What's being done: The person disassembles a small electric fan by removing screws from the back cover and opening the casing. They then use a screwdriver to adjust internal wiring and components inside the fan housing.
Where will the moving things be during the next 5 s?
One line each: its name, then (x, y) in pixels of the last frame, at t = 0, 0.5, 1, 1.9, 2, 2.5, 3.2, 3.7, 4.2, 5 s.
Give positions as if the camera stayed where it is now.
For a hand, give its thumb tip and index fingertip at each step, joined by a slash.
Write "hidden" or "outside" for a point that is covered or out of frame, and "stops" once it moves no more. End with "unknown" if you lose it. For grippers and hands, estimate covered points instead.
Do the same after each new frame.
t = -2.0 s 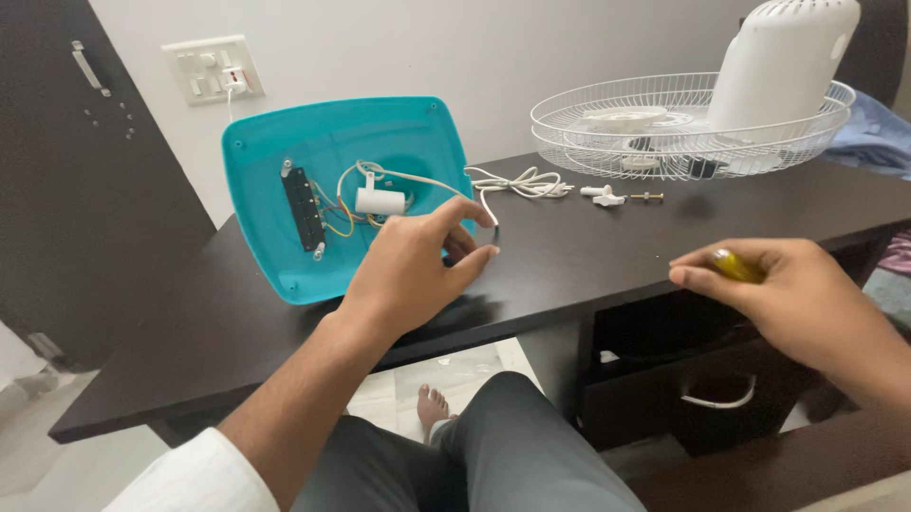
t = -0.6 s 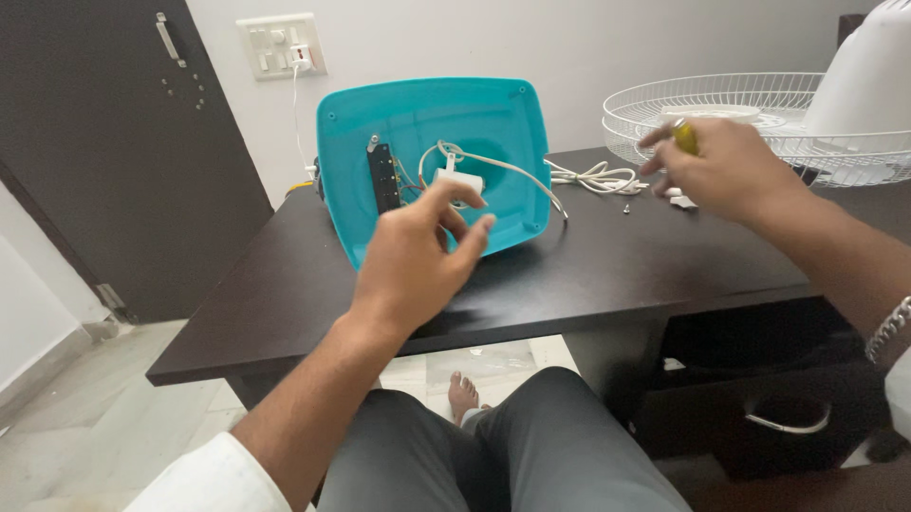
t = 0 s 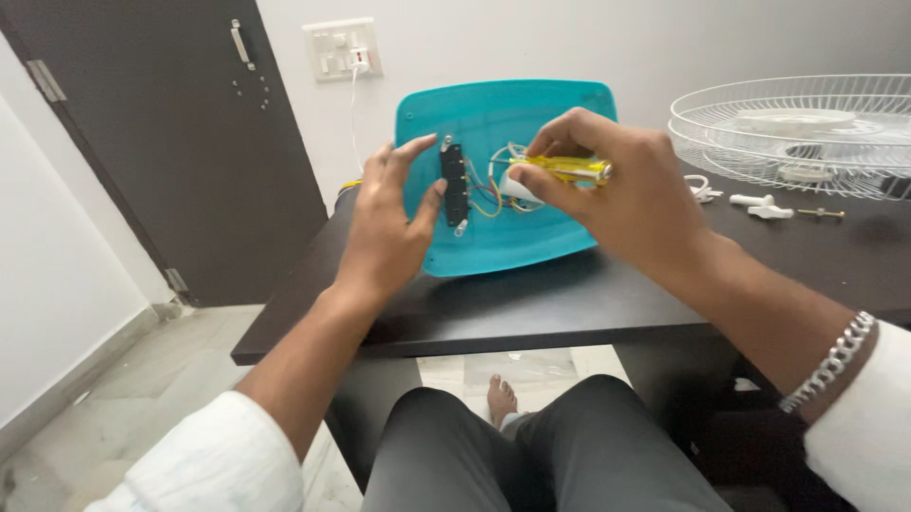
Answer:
yellow screwdriver: (558, 168) (512, 158) (512, 157) (497, 149) (497, 145) (469, 133) (445, 156) (444, 156) (449, 144) (463, 147)
left hand: (443, 183)/(433, 131) (456, 152)/(450, 134) (459, 152)/(451, 138) (465, 154)/(453, 141) (464, 159)/(450, 136) (447, 155)/(449, 140) (440, 156)/(440, 146) (437, 155)/(439, 146) (447, 158)/(448, 153) (441, 159)/(444, 144)
right hand: (522, 172)/(538, 150) (481, 166)/(490, 141) (477, 160)/(496, 139) (469, 161)/(492, 139) (468, 162)/(490, 135) (435, 162)/(451, 110) (432, 169)/(409, 115) (438, 167)/(408, 120) (453, 150)/(424, 108) (457, 164)/(437, 118)

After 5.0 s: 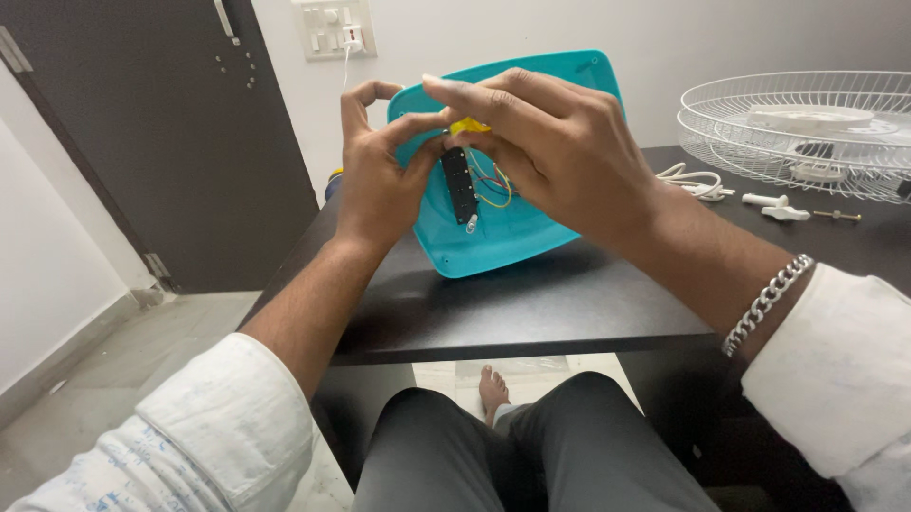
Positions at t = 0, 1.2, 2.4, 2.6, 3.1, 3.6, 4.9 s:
yellow screwdriver: (468, 127) (472, 106) (471, 115) (466, 114) (461, 111) (466, 131) (462, 129)
left hand: (442, 142)/(446, 127) (454, 142)/(454, 132) (464, 139)/(455, 126) (459, 138)/(457, 127) stops
right hand: (461, 145)/(441, 93) (458, 129)/(448, 66) (471, 133)/(461, 93) (450, 132)/(448, 89) (464, 129)/(449, 90) (468, 150)/(464, 112) (489, 139)/(449, 103)

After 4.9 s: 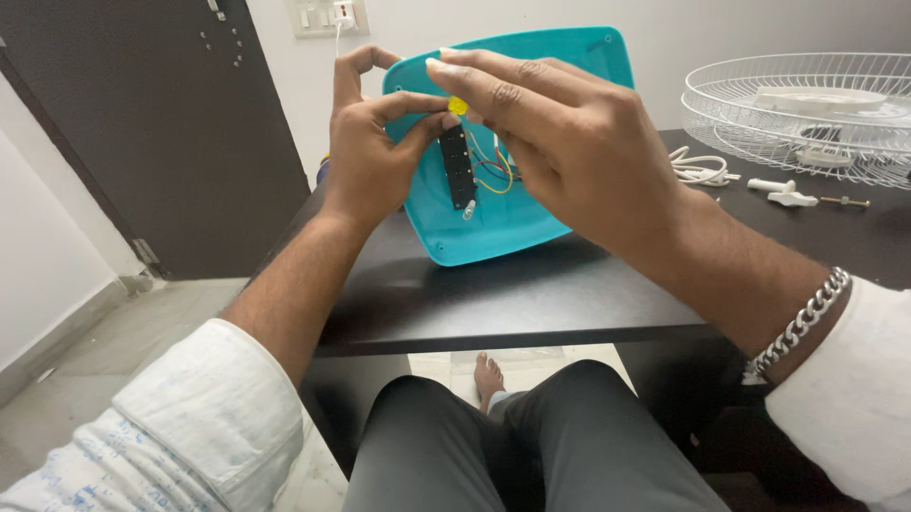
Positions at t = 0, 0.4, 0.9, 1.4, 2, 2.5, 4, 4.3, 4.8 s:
right hand: (489, 117)/(444, 75) (464, 112)/(452, 68) (459, 124)/(419, 71) (458, 126)/(448, 75) (459, 132)/(445, 83) (457, 118)/(446, 60) (450, 117)/(419, 54) (450, 119)/(432, 62) (446, 136)/(422, 58)

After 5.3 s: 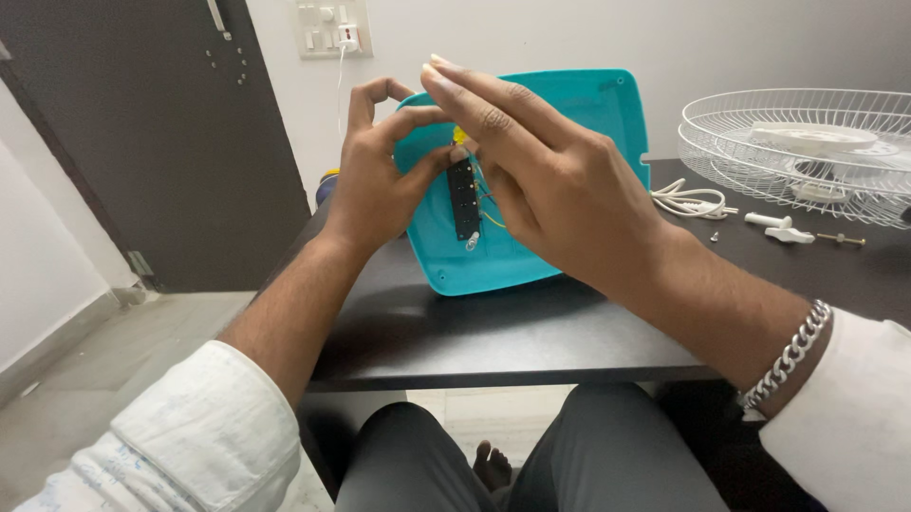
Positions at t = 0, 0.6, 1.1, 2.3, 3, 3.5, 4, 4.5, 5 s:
left hand: (454, 154)/(446, 120) (450, 154)/(439, 130) (451, 151)/(440, 144) (450, 155)/(454, 141) (447, 152)/(451, 144) (452, 154)/(455, 135) (451, 152)/(456, 144) (451, 151)/(449, 145) (450, 149)/(444, 138)
right hand: (483, 150)/(433, 83) (470, 165)/(434, 126) (444, 170)/(436, 118) (476, 168)/(448, 97) (458, 151)/(417, 91) (468, 134)/(416, 84) (454, 149)/(440, 85) (467, 154)/(440, 99) (456, 166)/(430, 120)

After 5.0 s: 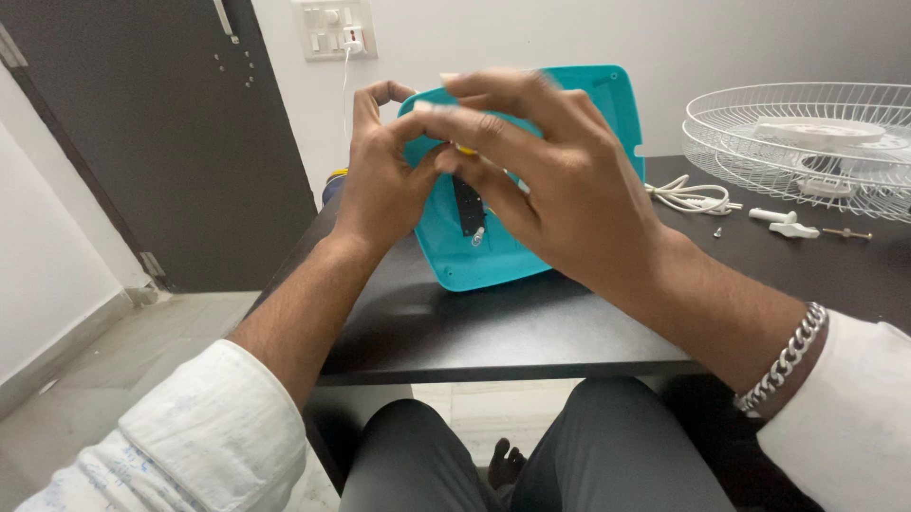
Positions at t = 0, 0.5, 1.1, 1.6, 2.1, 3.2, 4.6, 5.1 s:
teal plastic fan base: (522, 175) (523, 174) (523, 174) (524, 176) (525, 173) (513, 178) (493, 170) (493, 170)
yellow screwdriver: (465, 149) (468, 136) (473, 130) (479, 134) (472, 121) (549, 143) (761, 208) (762, 190)
left hand: (455, 146)/(448, 136) (459, 150)/(452, 135) (464, 151)/(461, 140) (465, 150)/(456, 137) (465, 160)/(452, 137) (462, 155)/(445, 144) (709, 219)/(711, 195) (696, 200)/(694, 181)
right hand: (459, 163)/(433, 118) (478, 144)/(453, 107) (476, 135)/(449, 80) (472, 146)/(458, 109) (464, 152)/(458, 87) (505, 136)/(515, 131) (740, 227)/(752, 220) (769, 215)/(749, 209)

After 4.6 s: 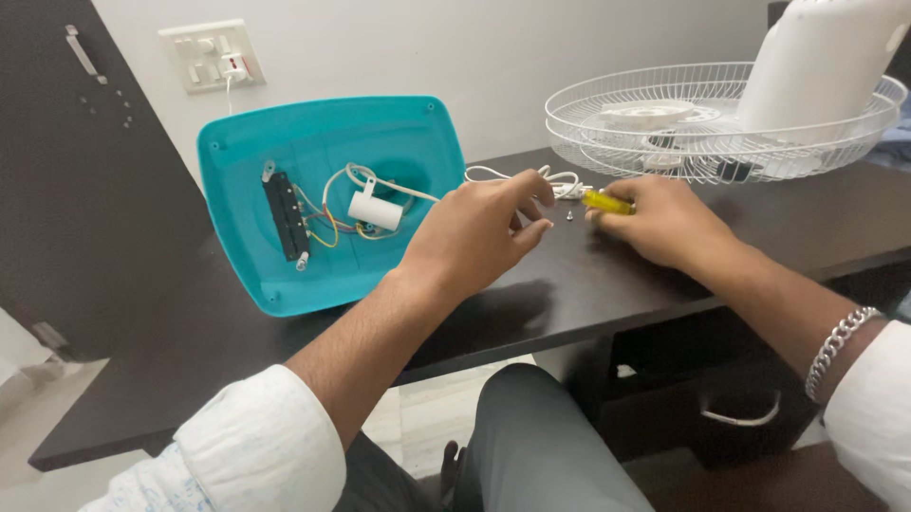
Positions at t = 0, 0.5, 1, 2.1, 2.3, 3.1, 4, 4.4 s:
teal plastic fan base: (335, 201) (335, 201) (335, 201) (335, 201) (335, 201) (335, 201) (377, 204) (385, 201)
yellow screwdriver: (606, 203) (610, 186) (562, 170) (550, 197) (542, 198) (616, 172) (375, 276) (396, 285)
left hand: (547, 223)/(546, 201) (530, 208)/(528, 191) (461, 205)/(461, 185) (430, 213)/(431, 192) (431, 215)/(433, 196) (361, 177)/(352, 156) (336, 272)/(318, 226) (344, 272)/(333, 242)
right hand: (591, 222)/(603, 213) (617, 208)/(604, 203) (575, 191)/(548, 186) (555, 213)/(544, 194) (555, 211)/(540, 191) (583, 193)/(603, 187) (346, 284)/(360, 258) (371, 296)/(377, 273)

